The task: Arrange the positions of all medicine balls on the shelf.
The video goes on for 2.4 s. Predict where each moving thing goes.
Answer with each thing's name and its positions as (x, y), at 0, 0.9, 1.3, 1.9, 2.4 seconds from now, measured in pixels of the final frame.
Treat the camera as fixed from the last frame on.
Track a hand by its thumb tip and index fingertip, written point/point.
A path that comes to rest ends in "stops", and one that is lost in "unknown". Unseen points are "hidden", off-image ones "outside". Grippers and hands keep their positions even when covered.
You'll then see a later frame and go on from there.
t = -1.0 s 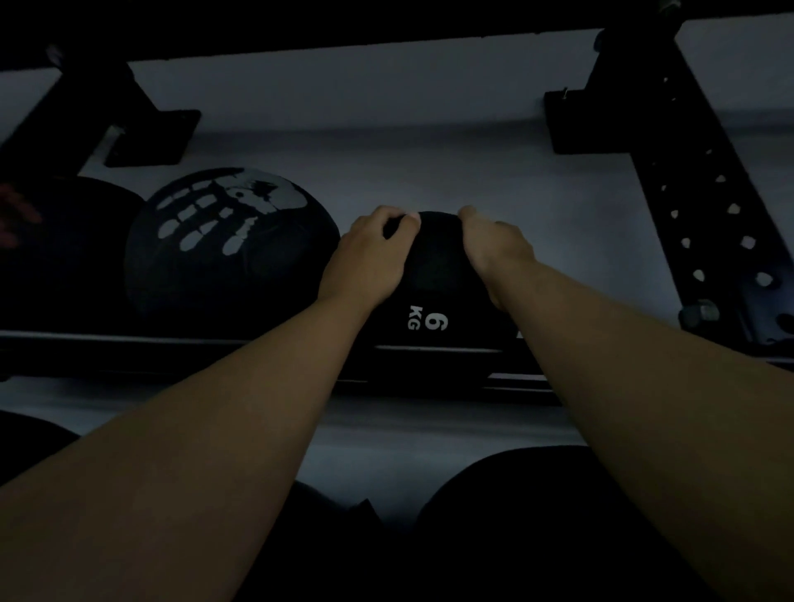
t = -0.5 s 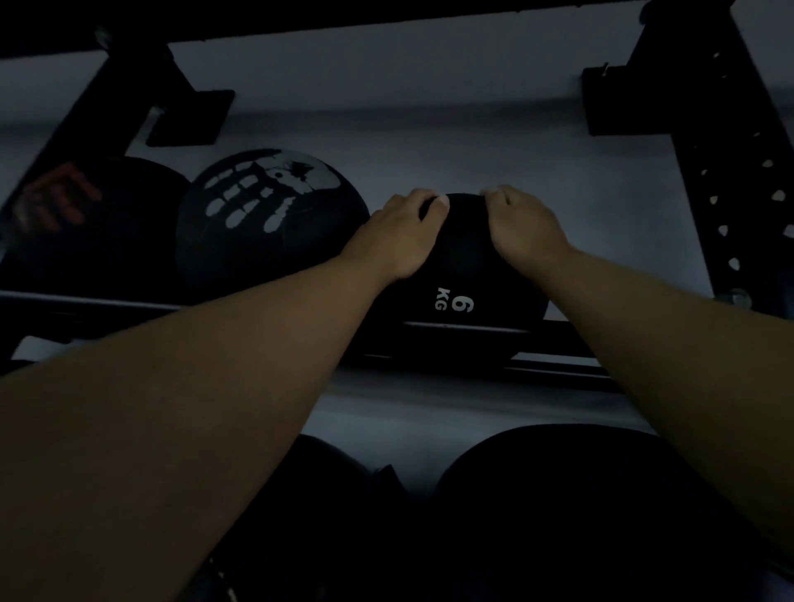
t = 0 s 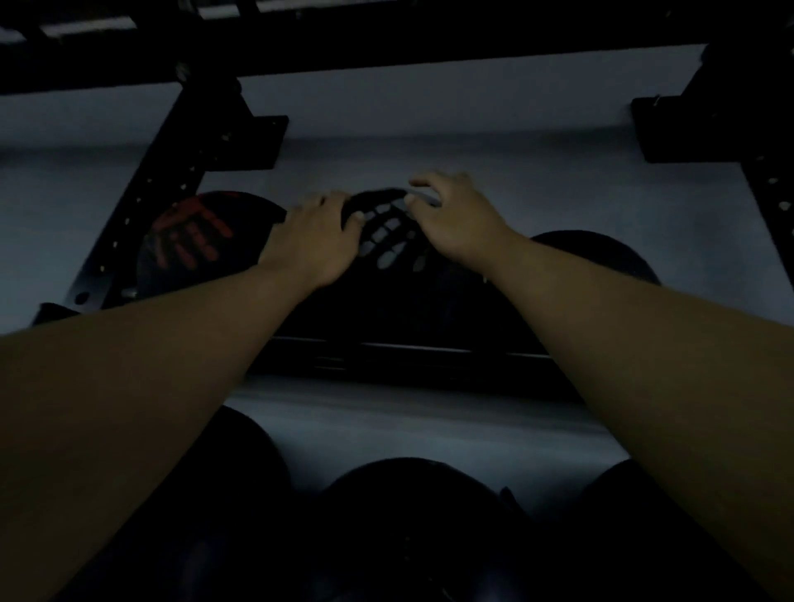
black medicine ball with white handprint: (391, 271) (381, 275) (369, 260) stops
black medicine ball with red handprint: (213, 251) (222, 263) (227, 267) (226, 265) (207, 261)
left hand: (360, 213)/(347, 200) (274, 222)/(276, 191) (107, 206)/(121, 178) (163, 231)/(176, 202) (131, 276)/(144, 225)
right hand: (408, 194)/(407, 187) (335, 201)/(349, 176) (148, 213)/(183, 190) (159, 238)/(182, 202) (152, 273)/(174, 222)

